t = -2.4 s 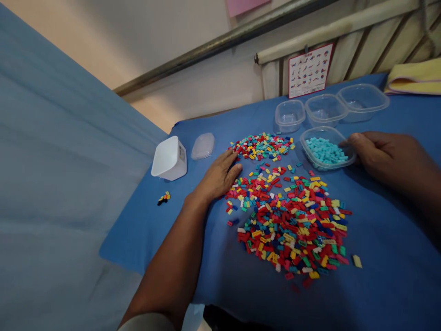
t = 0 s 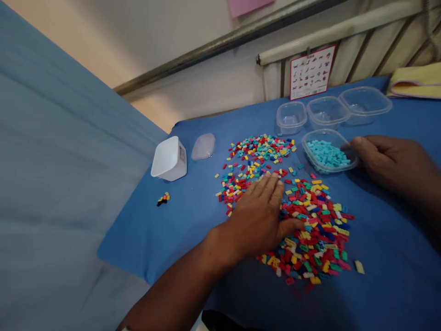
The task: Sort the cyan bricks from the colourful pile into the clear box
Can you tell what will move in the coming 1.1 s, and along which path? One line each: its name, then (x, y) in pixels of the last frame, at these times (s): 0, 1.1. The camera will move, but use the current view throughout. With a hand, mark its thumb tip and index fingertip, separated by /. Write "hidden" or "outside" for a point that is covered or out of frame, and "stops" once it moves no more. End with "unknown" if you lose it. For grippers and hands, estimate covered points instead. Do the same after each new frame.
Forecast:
left hand: (306, 230)/(282, 183) (239, 179)/(244, 181)

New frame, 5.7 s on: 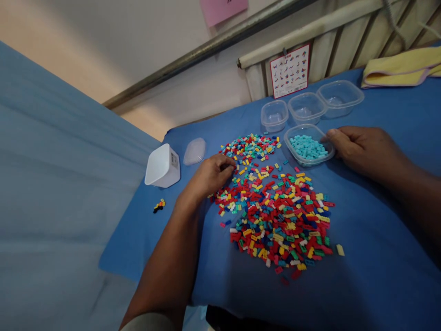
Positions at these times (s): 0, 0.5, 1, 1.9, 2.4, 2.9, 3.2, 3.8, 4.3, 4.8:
left hand: (232, 169)/(237, 168) (247, 165)/(257, 165) (249, 167)/(258, 169) (297, 130)/(305, 129) (272, 127)/(279, 123) (240, 163)/(244, 164) (247, 158)/(250, 155) (234, 136)/(236, 137) (215, 177)/(217, 179) (221, 169)/(222, 169)

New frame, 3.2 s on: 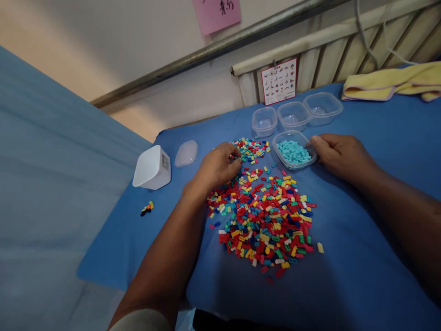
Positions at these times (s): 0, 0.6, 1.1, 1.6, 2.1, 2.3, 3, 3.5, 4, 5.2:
left hand: (238, 162)/(241, 160) (226, 141)/(228, 141) (206, 181)/(209, 182) (212, 173)/(214, 172) (220, 169)/(224, 162) (220, 166)/(226, 158) (218, 170)/(223, 156) (220, 168)/(225, 160) (219, 169)/(228, 167) (225, 164)/(223, 160)
right hand: (312, 141)/(319, 158) (312, 141)/(319, 159) (314, 146)/(311, 155) (315, 146)/(311, 154) (314, 146)/(309, 154) (313, 146)/(308, 154) (313, 146)/(309, 153) (314, 146)/(310, 155) (314, 146)/(310, 154) (312, 142)/(319, 159)

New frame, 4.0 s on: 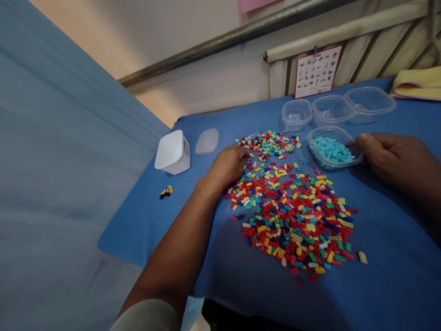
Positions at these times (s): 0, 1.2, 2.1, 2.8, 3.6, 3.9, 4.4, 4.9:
small cyan brick: hidden (248, 151) (321, 118) hidden hidden hidden hidden hidden
left hand: (242, 158)/(250, 158) (252, 152)/(248, 148) (316, 123)/(326, 118) (229, 143)/(230, 138) (230, 152)/(239, 148) (238, 148)/(239, 147) (314, 146)/(312, 145) (271, 127)/(274, 122)
right hand: (357, 142)/(347, 152) (356, 137)/(360, 156) (356, 132)/(361, 153) (356, 138)/(356, 156) (357, 141)/(347, 152) (357, 139)/(346, 151) (356, 135)/(359, 155) (356, 134)/(361, 155)

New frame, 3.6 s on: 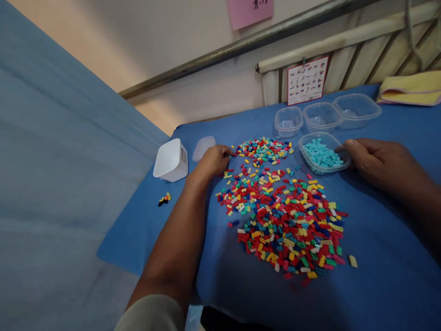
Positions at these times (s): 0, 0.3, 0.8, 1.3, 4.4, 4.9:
left hand: (227, 159)/(235, 155) (235, 155)/(235, 154) (305, 153)/(303, 152) (264, 135)/(267, 130) (269, 184)/(269, 180) (278, 190)/(271, 188)
right hand: (346, 147)/(339, 157) (346, 145)/(337, 156) (345, 141)/(349, 160) (344, 141)/(351, 160) unknown

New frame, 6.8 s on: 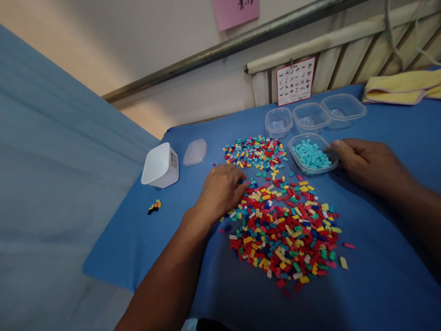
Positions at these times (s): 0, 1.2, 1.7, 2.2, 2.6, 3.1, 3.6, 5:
small cyan brick: hidden hidden (231, 157) (255, 161) (298, 136) hidden hidden hidden
left hand: (245, 183)/(243, 182) (231, 160)/(234, 155) (235, 160)/(234, 158) (258, 164)/(257, 162) (296, 144)/(301, 134) (249, 181)/(258, 184) (265, 177)/(261, 177) (295, 139)/(299, 133)
right hand: (333, 146)/(327, 158) (333, 145)/(341, 163) unknown

